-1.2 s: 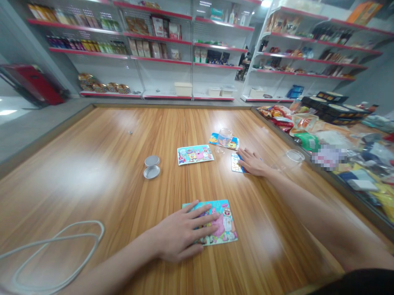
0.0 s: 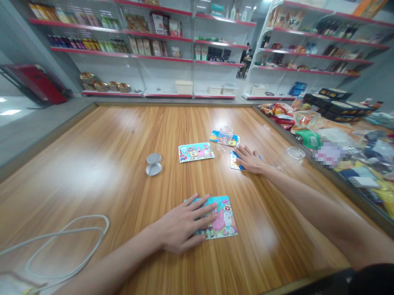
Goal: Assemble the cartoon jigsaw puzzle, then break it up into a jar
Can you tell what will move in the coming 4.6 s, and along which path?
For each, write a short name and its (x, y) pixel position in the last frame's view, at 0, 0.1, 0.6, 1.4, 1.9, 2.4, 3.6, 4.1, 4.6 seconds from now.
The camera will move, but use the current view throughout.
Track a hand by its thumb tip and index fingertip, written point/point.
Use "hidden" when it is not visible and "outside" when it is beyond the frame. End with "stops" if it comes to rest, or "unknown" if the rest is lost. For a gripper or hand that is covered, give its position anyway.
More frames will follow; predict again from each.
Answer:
turquoise cartoon picture sheet: (196, 152) (196, 152) (191, 152) (186, 174) (196, 183) (202, 177) (204, 182) (196, 159) (199, 158)
clear plastic jar: (224, 138) (224, 138) (224, 138) (224, 138) (224, 138) (224, 138) (222, 138) (205, 170) (206, 171)
left hand: (203, 239)/(219, 216) (202, 225)/(213, 203) (186, 193)/(187, 178) (183, 180)/(185, 177) (188, 188)/(187, 189) (186, 185)/(185, 178) (191, 196)/(195, 180) (189, 166)/(193, 158) (202, 250)/(198, 203)
right hand: (237, 158)/(234, 148) (239, 157)/(235, 149) (192, 159)/(195, 152) (206, 178)/(207, 164) (217, 185)/(214, 185) (223, 175)/(221, 179) (216, 136)/(221, 131) (199, 179)/(201, 159) (211, 242)/(209, 197)

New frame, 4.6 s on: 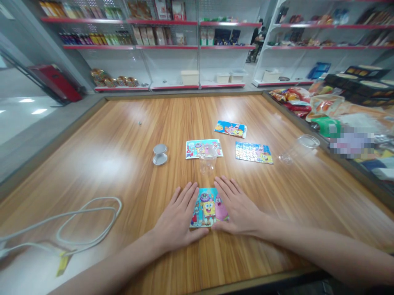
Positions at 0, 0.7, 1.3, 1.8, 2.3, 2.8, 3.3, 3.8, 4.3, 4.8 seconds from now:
turquoise cartoon picture sheet: (204, 148) (204, 148) (205, 146) (207, 130) (205, 119) (206, 120) (221, 135) (218, 146) (204, 158) (204, 161)
left hand: (206, 234)/(203, 191) (188, 160)/(188, 150) (201, 162)/(198, 139) (194, 137)/(199, 127) (199, 132)/(202, 129) (208, 134)/(207, 132) (217, 173)/(220, 135) (217, 171)/(221, 151) (213, 170)/(216, 149) (195, 208)/(197, 169)
right hand: (214, 228)/(214, 186) (222, 148)/(219, 142) (201, 142)/(210, 145) (206, 124)/(207, 131) (210, 119)/(208, 119) (212, 117)/(215, 99) (212, 123)/(223, 100) (204, 152)/(208, 140) (208, 158)/(208, 161) (211, 228)/(209, 182)

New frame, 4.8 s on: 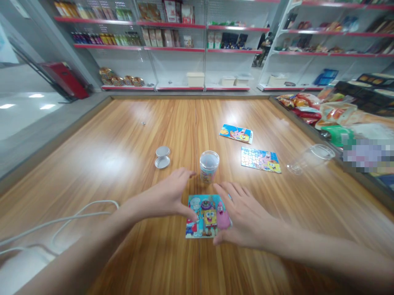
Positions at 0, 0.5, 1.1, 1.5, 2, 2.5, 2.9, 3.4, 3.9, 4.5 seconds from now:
turquoise cartoon jigsaw puzzle: (211, 216) (209, 215) (207, 215) (202, 212) (202, 208) (207, 213) (208, 208) (206, 210) (210, 212) (208, 217)
left hand: (198, 218)/(201, 175) (207, 237)/(203, 198) (208, 231)/(208, 203) (207, 230)/(196, 203) (207, 218)/(204, 206) (203, 233)/(204, 194) (207, 213)/(208, 205) (195, 201)/(205, 195) (209, 235)/(210, 192) (202, 205)/(211, 204)
right hand: (214, 242)/(213, 190) (212, 236)/(215, 199) (215, 223)/(214, 202) (216, 226)/(211, 203) (210, 213)/(204, 206) (213, 243)/(211, 194) (202, 222)/(210, 201) (202, 221)/(204, 199) (221, 250)/(218, 204) (208, 207)/(201, 194)

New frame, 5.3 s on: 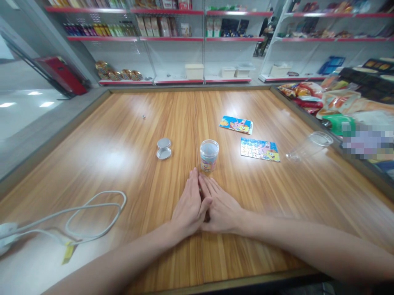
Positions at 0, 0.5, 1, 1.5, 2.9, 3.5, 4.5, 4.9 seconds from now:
turquoise cartoon jigsaw puzzle: (206, 211) (190, 201) (199, 206) stops
turquoise cartoon picture sheet: (209, 156) (209, 154) (204, 160) (205, 165) (205, 160) (205, 160) (204, 161) (204, 163)
clear plastic jar: (209, 156) (209, 154) (204, 159) (206, 164) (205, 160) (205, 160) (204, 161) (204, 163)
left hand: (212, 201)/(199, 173) (207, 166)/(201, 149) (210, 173)/(209, 154) (212, 177)/(210, 157) (194, 211)/(180, 183) (201, 202)/(195, 182) (199, 167)/(200, 155) (202, 166)/(202, 155)
right hand: (196, 226)/(196, 181) (189, 208)/(197, 199) (208, 153)/(210, 162) (209, 127)/(212, 137) (183, 219)/(179, 189) (190, 203)/(184, 197) (201, 121)/(205, 138) (200, 131)/(196, 136)

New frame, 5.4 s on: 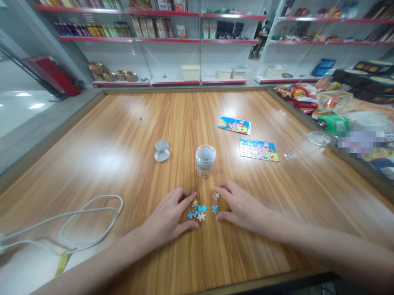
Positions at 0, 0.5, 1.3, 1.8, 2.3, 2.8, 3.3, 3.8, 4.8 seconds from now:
turquoise cartoon jigsaw puzzle: (202, 211) (205, 205) (201, 206) (201, 209) (200, 213) (218, 203) (219, 206) (229, 172) hidden
left hand: (197, 221)/(199, 195) (201, 207)/(203, 202) (193, 205)/(194, 204) (191, 205)/(193, 203) (189, 209)/(190, 210) (189, 209)/(192, 213) (195, 194)/(200, 194) (202, 154)/(199, 152) (204, 162)/(200, 164)
right hand: (218, 213)/(215, 191) (214, 204)/(216, 203) (209, 202)/(207, 202) (209, 208)/(208, 209) (208, 213)/(206, 215) (224, 203)/(223, 206) (227, 203)/(221, 206) (219, 176)/(221, 175) (198, 184)/(199, 169)

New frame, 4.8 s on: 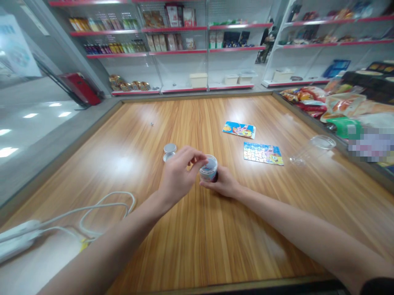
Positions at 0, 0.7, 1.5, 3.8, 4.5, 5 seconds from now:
turquoise cartoon picture sheet: (208, 170) (208, 156) (209, 158) (266, 122) stops
clear plastic jar: (208, 170) (208, 156) (209, 157) (266, 121) stops
clear plastic jar: (313, 150) (313, 150) (313, 150) (232, 147) (201, 143) (203, 143)
round silver lid: (170, 148) (185, 139) (206, 145) (271, 112) stops
blue cartoon jigsaw puzzle: (263, 153) (263, 153) (263, 153) (263, 153) (261, 154) (239, 176)
left hand: (206, 163)/(203, 165) (184, 135)/(184, 142) (201, 138)/(208, 136) (215, 161)/(212, 148) (210, 154)/(202, 145) (210, 155)/(204, 145)
right hand: (202, 185)/(203, 171) (203, 169)/(207, 160) (203, 168)/(207, 158) (229, 147)/(229, 134) (247, 150)/(250, 141) (230, 130)/(233, 120)

